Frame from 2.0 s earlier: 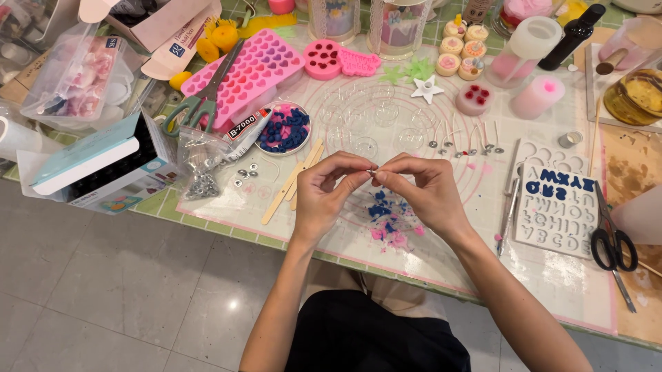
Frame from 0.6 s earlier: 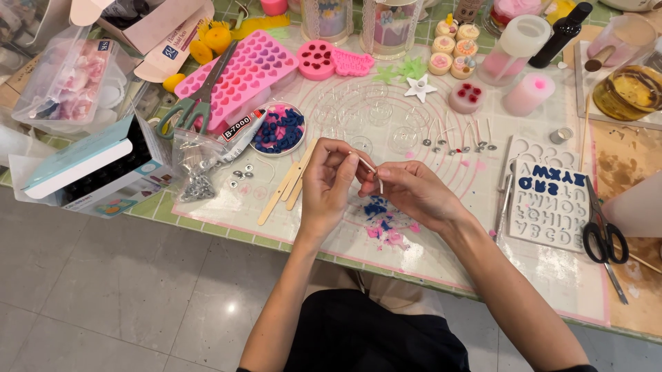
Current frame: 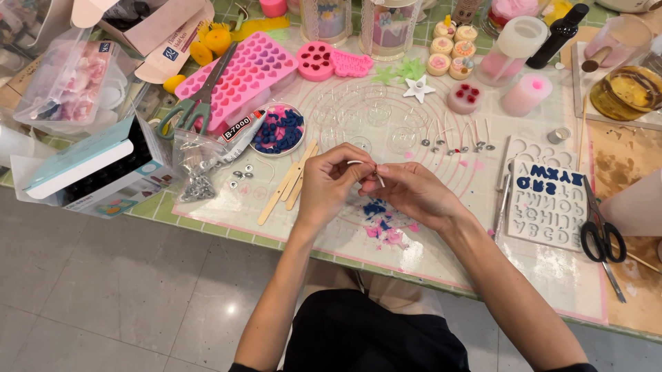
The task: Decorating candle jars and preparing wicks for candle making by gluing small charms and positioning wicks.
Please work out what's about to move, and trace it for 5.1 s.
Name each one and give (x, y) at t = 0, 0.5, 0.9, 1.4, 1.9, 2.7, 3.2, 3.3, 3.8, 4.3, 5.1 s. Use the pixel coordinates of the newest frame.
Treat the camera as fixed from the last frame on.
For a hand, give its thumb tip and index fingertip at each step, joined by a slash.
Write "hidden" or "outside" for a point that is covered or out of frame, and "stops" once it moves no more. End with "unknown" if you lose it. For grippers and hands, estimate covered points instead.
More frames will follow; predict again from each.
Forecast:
white wick with metal tab: (374, 172) (371, 171) (367, 167) (368, 164) (371, 164) (383, 161) (392, 154) (399, 149) (421, 164) (447, 170) (446, 179)
left hand: (370, 167)/(371, 166) (369, 168)/(373, 163) (366, 163)/(366, 165) (365, 157)/(367, 160) (369, 160)/(369, 163) (383, 152)/(385, 156) (381, 142)/(384, 140) (381, 143)/(381, 142) (412, 162)/(410, 162) (437, 170)/(435, 170) (446, 163)/(445, 165)
right hand: (383, 167)/(366, 176) (384, 169)/(368, 176) (391, 158)/(367, 172) (377, 178)/(373, 161) (382, 173)/(378, 165) (394, 169)/(392, 163) (401, 158)/(397, 155) (410, 152)/(406, 147) (428, 167)/(422, 166) (462, 178)/(453, 171) (452, 186)/(452, 182)

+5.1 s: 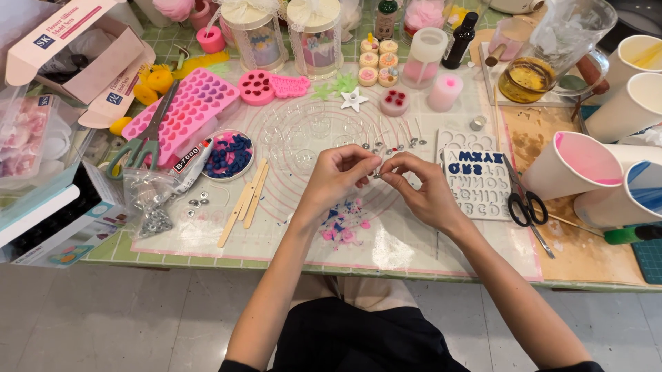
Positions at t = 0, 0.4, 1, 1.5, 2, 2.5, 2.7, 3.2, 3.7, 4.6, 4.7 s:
white wick with metal tab: (378, 173) (384, 177) (406, 172) (396, 163) (395, 165) (395, 165) (395, 165) (395, 165) (393, 165) (385, 149) (386, 147)
left hand: (375, 159)/(376, 161) (382, 165)/(386, 170) (364, 144)/(361, 135) (347, 153)/(346, 143) (269, 156)/(266, 145) (170, 216)/(169, 209) (185, 212)/(184, 207) (204, 203)/(200, 197) (223, 190)/(220, 185) (377, 149)/(383, 148) (379, 149)/(383, 147)
right hand: (385, 178)/(384, 174) (392, 184)/(393, 178) (414, 174)/(414, 167) (403, 165)/(403, 160) (412, 149)/(410, 139) (300, 176)/(295, 169) (310, 174)/(306, 168) (403, 129)/(400, 122) (396, 172)/(395, 163) (399, 152)/(395, 149) (398, 151)/(396, 149)

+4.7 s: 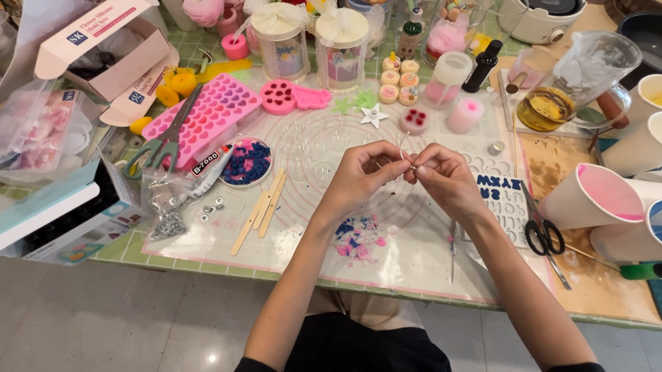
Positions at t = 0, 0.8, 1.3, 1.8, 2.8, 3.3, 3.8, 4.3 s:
white wick with metal tab: (411, 163) (415, 150) (406, 153) (404, 156) (403, 158) (406, 158) (407, 159) (412, 168)
left hand: (406, 165)/(409, 163) (411, 156)/(408, 149) (402, 154)/(400, 151) (401, 160)/(398, 156) (398, 162)/(395, 160) (401, 164)/(401, 159) (403, 164)/(402, 159) (405, 170)/(403, 168)
right hand: (421, 168)/(420, 166) (424, 154)/(423, 154) (415, 156)/(412, 152) (411, 160)/(409, 157) (411, 164)/(409, 158) (409, 161)/(411, 158) (414, 163)/(410, 163) (626, 173)/(621, 151)

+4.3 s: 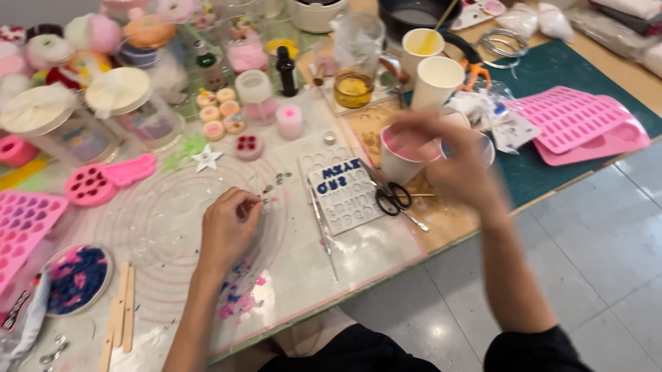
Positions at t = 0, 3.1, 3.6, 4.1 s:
white wick with metal tab: (263, 200) (277, 187) stops
left hand: (259, 205)/(257, 204) (94, 287)/(91, 279) (30, 349)/(26, 338) (35, 343)/(31, 336)

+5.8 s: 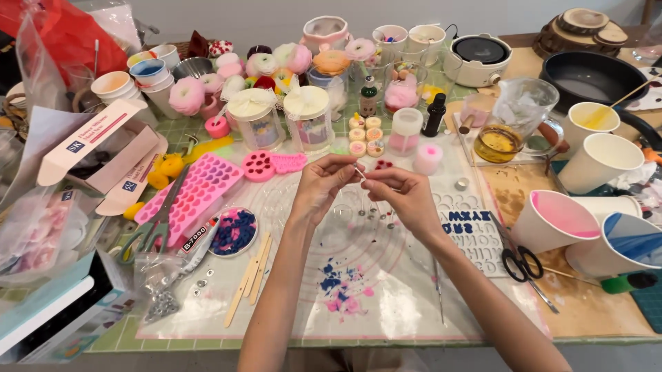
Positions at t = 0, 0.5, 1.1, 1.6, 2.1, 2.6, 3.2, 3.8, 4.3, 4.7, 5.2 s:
short white wick: (362, 175) (366, 187) (365, 192) (366, 193) (372, 203) (373, 202) (362, 186) (358, 197) (360, 197) (360, 194) (360, 200)
small metal wick tab: (357, 166) (363, 182) (361, 184) (360, 184) (362, 188) (367, 191) (369, 194) (368, 203) (367, 200) (368, 198) hidden
left hand: (349, 167)/(354, 160) (360, 186)/(360, 176) (362, 192)/(363, 182) (360, 190)/(361, 181) (362, 193)/(365, 187) (359, 188)/(363, 185) (355, 180)/(358, 178) (362, 203)/(361, 200) (363, 202)/(362, 197) (364, 198)/(363, 195) (364, 205)/(366, 200)
right hand: (372, 186)/(366, 177) (372, 192)/(369, 187) (372, 197)/(365, 194) (368, 197)/(362, 193) (370, 197)/(364, 197) (373, 195)/(365, 198) (375, 192)/(366, 198) (373, 203)/(368, 209) stops

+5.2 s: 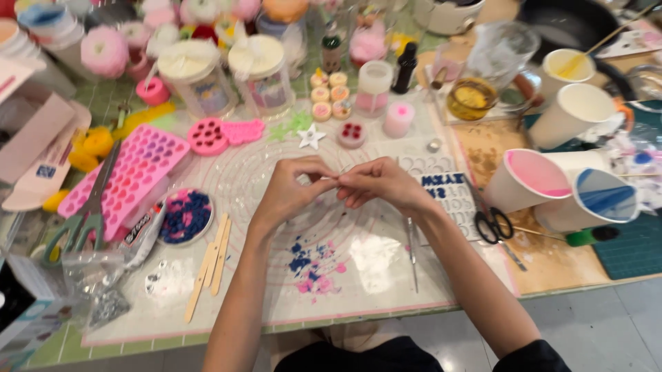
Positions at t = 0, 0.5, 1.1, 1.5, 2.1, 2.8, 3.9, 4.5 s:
short white wick: (329, 178) (343, 145) (411, 81) hidden hidden (405, 81) (323, 160) (324, 159)
glass pitcher of yellow melted wax: (489, 72) (482, 69) (485, 67) (464, 73) (460, 83) (494, 66) (466, 70) (466, 70)
left hand: (335, 183)/(336, 177) (341, 151)/(342, 147) (411, 84)/(410, 81) (456, 68)/(454, 68) (452, 82)/(449, 87) (398, 78)/(399, 80) (327, 164)/(331, 167) (327, 163)/(332, 165)
right hand: (346, 176)/(339, 185) (542, 56)/(538, 54) (505, 86)/(513, 99) (489, 103)/(496, 94) (488, 113)/(489, 101) (507, 87)/(505, 90) (342, 175)/(340, 161) (347, 178)/(340, 164)

